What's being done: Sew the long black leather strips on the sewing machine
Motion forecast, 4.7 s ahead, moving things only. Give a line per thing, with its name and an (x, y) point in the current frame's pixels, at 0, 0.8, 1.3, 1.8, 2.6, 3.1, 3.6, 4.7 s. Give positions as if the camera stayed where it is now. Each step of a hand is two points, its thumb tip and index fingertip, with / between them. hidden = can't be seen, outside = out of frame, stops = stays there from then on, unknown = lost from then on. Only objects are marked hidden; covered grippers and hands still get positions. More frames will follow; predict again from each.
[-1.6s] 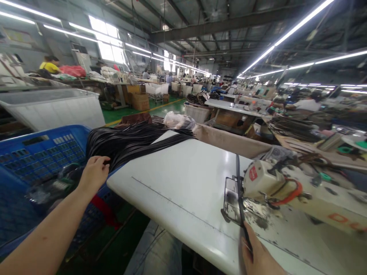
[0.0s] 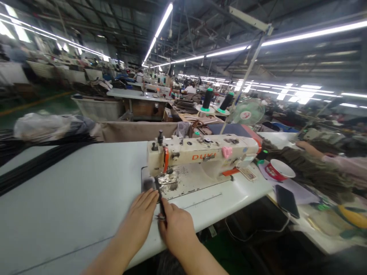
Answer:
long black leather strip: (159, 191) (152, 165) (150, 156) (150, 151) (131, 155) (126, 163) (133, 171) (108, 200)
small thread snips: (162, 218) (170, 215) (169, 215) (170, 217) (169, 218) (169, 219) (170, 218) (233, 230)
left hand: (149, 208)/(159, 195) (148, 205)/(159, 190) (146, 200)/(159, 184) (152, 176)/(158, 173) (151, 179)/(152, 178) (149, 184)/(152, 183) (159, 194)/(159, 192) (164, 211)/(163, 206)
right hand: (164, 218)/(163, 198) (168, 211)/(164, 204) (168, 213)/(164, 207) (167, 214)/(165, 208) (168, 214)/(164, 209) (168, 214)/(164, 209) (169, 215)/(165, 209) (233, 227)/(225, 234)

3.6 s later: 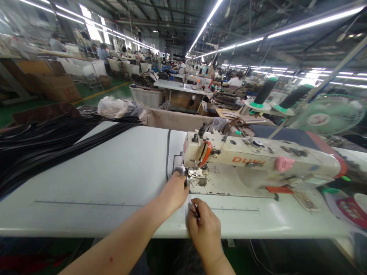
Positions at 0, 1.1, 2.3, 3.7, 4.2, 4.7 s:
long black leather strip: (167, 157) (147, 176) (182, 212) (186, 214) (195, 219) (194, 210)
long black leather strip: hidden hidden outside outside (281, 224) (230, 211)
small thread snips: (196, 213) (267, 259) outside (287, 270) (262, 251) hidden
left hand: (187, 185)/(187, 183) (190, 203)/(189, 198) (190, 203)/(188, 193) (191, 203)/(190, 199) (189, 196)/(193, 192) (189, 192)/(192, 187)
right hand: (195, 209)/(192, 202) (270, 256)/(254, 257) outside outside/(289, 270) (255, 251)/(252, 243) (227, 227)/(226, 215)

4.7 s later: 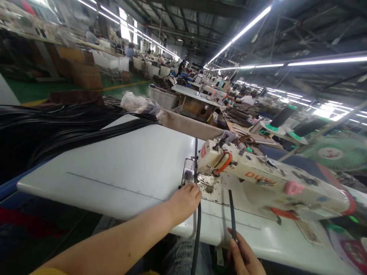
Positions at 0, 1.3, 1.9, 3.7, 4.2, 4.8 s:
long black leather strip: (198, 214) (196, 164) (197, 160) hidden (198, 147) (191, 146)
long black leather strip: (233, 223) (228, 209) (226, 211) (196, 197) (196, 198) (197, 192)
small thread snips: hidden (240, 229) (237, 231) (202, 222) (201, 217) (192, 205)
right hand: (230, 237)/(228, 227) (228, 217)/(224, 214) (227, 218)/(221, 215) (197, 215)/(195, 203) (197, 213)/(195, 201) unknown

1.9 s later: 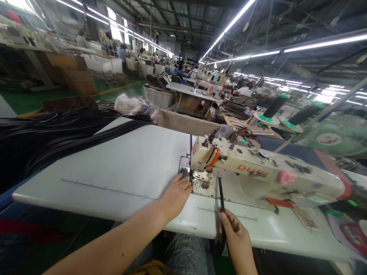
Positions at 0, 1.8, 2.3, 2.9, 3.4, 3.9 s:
long black leather strip: (191, 157) hidden (192, 144) (185, 144) (166, 149) (152, 155)
long black leather strip: (222, 205) (192, 193) (192, 195) (192, 189) (192, 183) (190, 183)
small thread snips: (233, 223) (198, 217) (197, 212) (188, 202) (179, 193) (166, 185)
right hand: (222, 211)/(218, 209) (192, 211)/(191, 199) (193, 208)/(191, 197) unknown

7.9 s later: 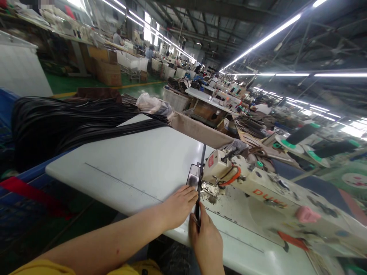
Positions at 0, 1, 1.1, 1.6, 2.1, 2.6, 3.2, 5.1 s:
long black leather strip: (200, 183) (203, 164) (203, 165) (205, 158) (205, 155) (191, 152) (187, 154) (162, 177)
small thread snips: (196, 222) (210, 223) (210, 224) (210, 225) (210, 227) (208, 226) (208, 226) outside
left hand: (193, 206)/(199, 196) (191, 202)/(199, 194) (192, 200)/(200, 193) (191, 193)/(200, 188) (200, 178)/(204, 177) (195, 181)/(195, 180) (192, 183)/(194, 184) (195, 215)/(200, 209)
right hand: (195, 215)/(199, 203) (206, 213)/(202, 212) (205, 213)/(202, 212) (205, 214)/(202, 212) (205, 215)/(201, 212) (205, 215)/(200, 212) (205, 217)/(200, 214) outside

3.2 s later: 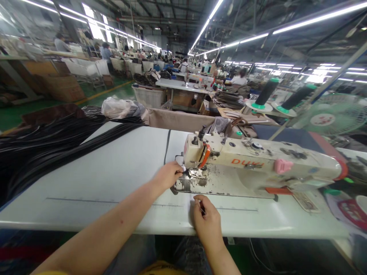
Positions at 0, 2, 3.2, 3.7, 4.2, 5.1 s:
long black leather strip: (167, 147) (146, 179) hidden hidden (180, 202) hidden
small thread snips: (202, 208) (275, 274) hidden outside outside outside
left hand: (180, 173)/(183, 173) (189, 202)/(194, 195) unknown
right hand: (197, 201)/(193, 200) (289, 274)/outside unknown

